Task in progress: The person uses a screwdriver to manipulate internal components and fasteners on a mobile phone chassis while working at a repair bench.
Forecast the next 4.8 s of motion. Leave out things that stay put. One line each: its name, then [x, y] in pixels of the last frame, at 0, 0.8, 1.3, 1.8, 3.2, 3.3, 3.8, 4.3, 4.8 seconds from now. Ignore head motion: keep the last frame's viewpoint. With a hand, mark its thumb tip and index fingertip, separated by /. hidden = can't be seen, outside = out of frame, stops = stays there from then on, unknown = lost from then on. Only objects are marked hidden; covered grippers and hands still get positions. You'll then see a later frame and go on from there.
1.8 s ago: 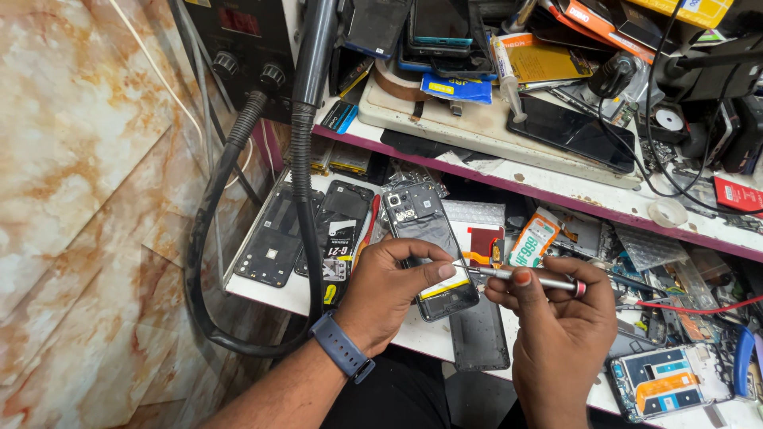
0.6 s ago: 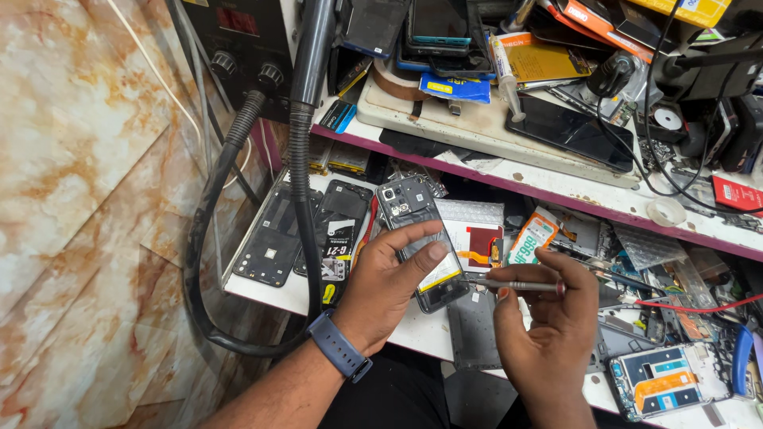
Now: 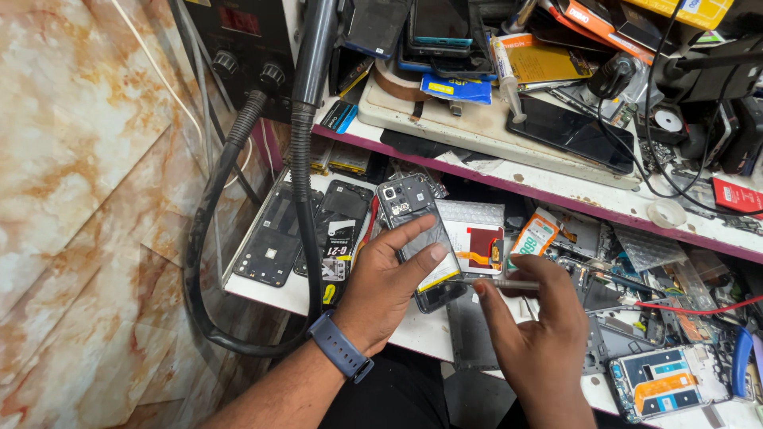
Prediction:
left hand: [440, 249]/[440, 221] [436, 255]/[439, 221] [434, 255]/[438, 224] [434, 255]/[440, 225] [432, 258]/[440, 229] [434, 259]/[442, 229] [430, 269]/[441, 225] stops
right hand: [486, 289]/[519, 264] [504, 287]/[545, 252] [503, 286]/[543, 252] [504, 286]/[542, 251] [504, 290]/[544, 253] [503, 291]/[543, 253] [484, 284]/[507, 267] [488, 282]/[520, 251] [510, 281]/[551, 253]

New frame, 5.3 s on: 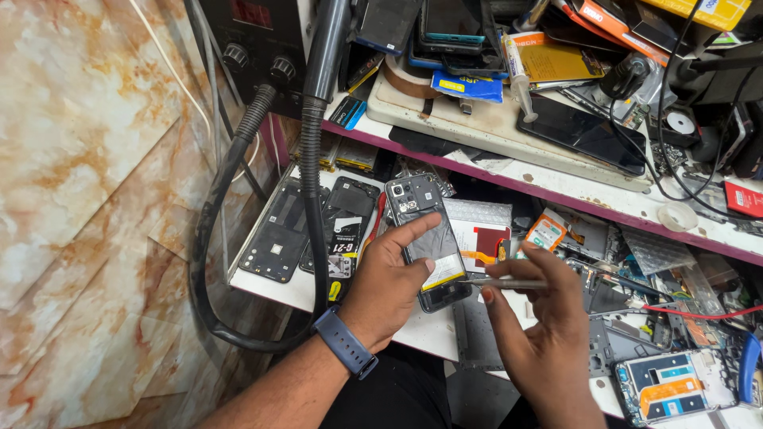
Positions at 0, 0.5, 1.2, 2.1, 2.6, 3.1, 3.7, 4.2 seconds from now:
black phone with exposed battery: [428, 243] [428, 244] [430, 247] [428, 249] [429, 247] [380, 218] [385, 222] [436, 264]
silver precision screwdriver with red cap: [509, 284] [507, 287] [507, 286] [509, 287] [510, 285] [479, 283] [485, 282] [530, 276]
left hand: [435, 266]/[443, 220] [435, 269]/[445, 223] [437, 271]/[448, 224] [436, 271]/[445, 223] [436, 270]/[445, 224] [393, 232]/[391, 191] [398, 236]/[403, 203] [458, 286]/[463, 266]
right hand: [490, 296]/[527, 248] [488, 293]/[503, 263] [489, 292]/[512, 253] [487, 286]/[515, 275] [488, 282]/[523, 267] [469, 284]/[489, 265] [476, 282]/[495, 263] [532, 274]/[559, 255]

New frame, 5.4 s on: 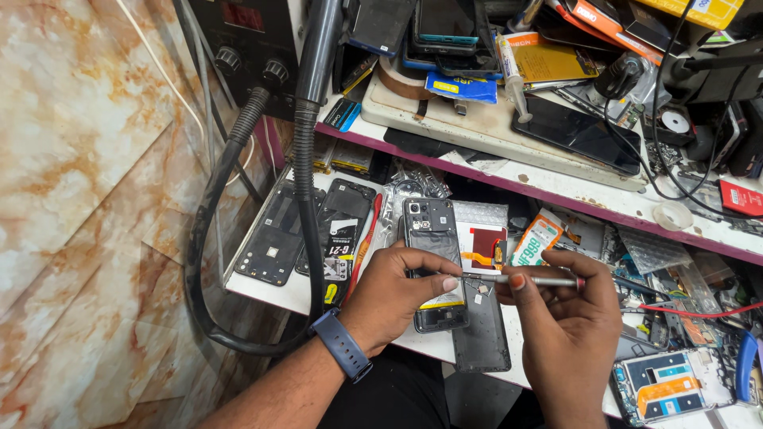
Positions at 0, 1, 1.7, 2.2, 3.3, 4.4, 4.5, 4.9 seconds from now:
black phone with exposed battery: [435, 265] [421, 248] [411, 249] [411, 247] [437, 255] [417, 232] stops
silver precision screwdriver with red cap: [525, 280] [501, 294] [486, 295] [482, 288] [524, 277] [514, 285] [512, 285] [499, 285]
left hand: [454, 286]/[458, 275] [437, 251]/[447, 251] [422, 246]/[433, 249] [422, 244]/[432, 244] [453, 276]/[458, 266] [429, 241]/[433, 212] [430, 241]/[433, 213] [424, 249]/[428, 210]
right hand: [519, 279]/[548, 256] [490, 306]/[526, 249] [459, 291]/[484, 284] [459, 299]/[477, 260] [524, 274]/[550, 255] [503, 294]/[551, 253] [502, 294]/[547, 251] [487, 283]/[511, 278]

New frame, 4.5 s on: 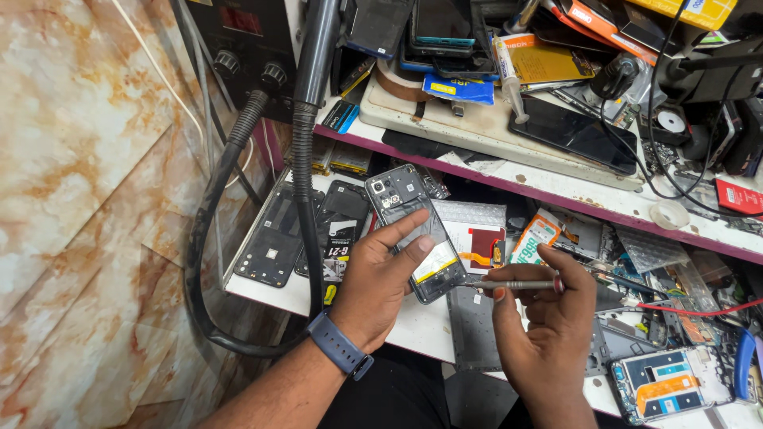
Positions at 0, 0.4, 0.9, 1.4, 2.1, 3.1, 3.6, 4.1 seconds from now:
black phone with exposed battery: [416, 234] [411, 233] [410, 234] [405, 231] [367, 212] [376, 219] [426, 261] [435, 264]
silver precision screwdriver with red cap: [510, 285] [497, 285] [497, 285] [491, 283] [480, 296] [482, 291] [517, 287] [516, 288]
left hand: [428, 242]/[432, 213] [423, 250]/[426, 211] [420, 255]/[429, 214] [415, 253]/[419, 210] [382, 231]/[376, 189] [388, 232]/[393, 201] [447, 282]/[450, 266] [450, 278]/[454, 273]
right hand: [500, 294]/[545, 251] [485, 283]/[509, 278] [483, 285]/[508, 279] [477, 287]/[499, 275] [493, 301]/[488, 297] [491, 298]/[483, 288] [534, 295]/[528, 287] [524, 290]/[528, 279]

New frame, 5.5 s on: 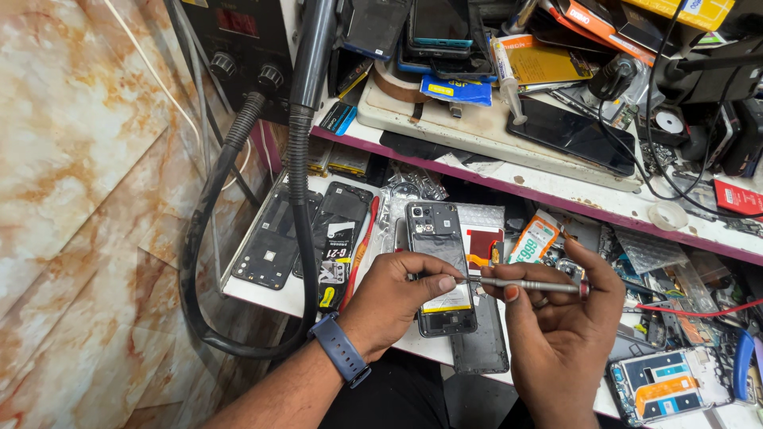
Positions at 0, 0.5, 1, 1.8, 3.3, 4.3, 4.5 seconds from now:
black phone with exposed battery: [441, 269] [440, 269] [423, 252] [422, 250] [417, 251] [433, 257] [431, 255]
left hand: [454, 282]/[462, 279] [454, 283]/[462, 281] [436, 262]/[444, 261] [435, 257]/[444, 257] [434, 262]/[440, 260] [451, 281]/[454, 273] [449, 276]/[453, 269]
right hand: [512, 287]/[570, 245] [514, 288]/[571, 245] [516, 295]/[584, 247] [501, 292]/[546, 250] [498, 283]/[536, 256] [508, 279]/[548, 260] [505, 282]/[551, 261]

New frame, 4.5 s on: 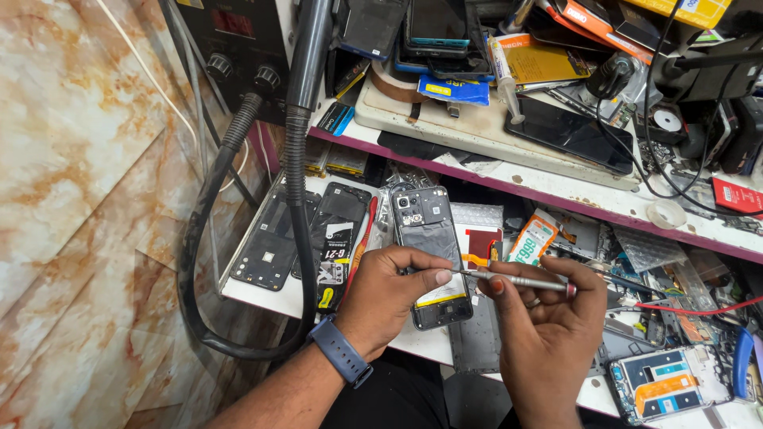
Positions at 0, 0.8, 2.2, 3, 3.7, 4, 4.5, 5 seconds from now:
black phone with exposed battery: [430, 256] [419, 243] [416, 246] [368, 212] [372, 213] [373, 216] [378, 219] [379, 220]
silver precision screwdriver with red cap: [515, 280] [495, 292] [481, 288] [472, 280] stops
left hand: [448, 276]/[452, 270] [407, 228]/[438, 228] [406, 237]/[435, 229] [368, 211]/[380, 190] [379, 218]/[385, 194] [382, 221]/[390, 196] [385, 225]/[400, 204] [388, 225]/[403, 207]
right hand: [504, 282]/[549, 262] [477, 300]/[522, 257] [467, 292]/[486, 270] [471, 281]/[486, 261] [475, 279]/[483, 268] [485, 276]/[494, 265] [483, 277]/[492, 264] [478, 278]/[485, 266]

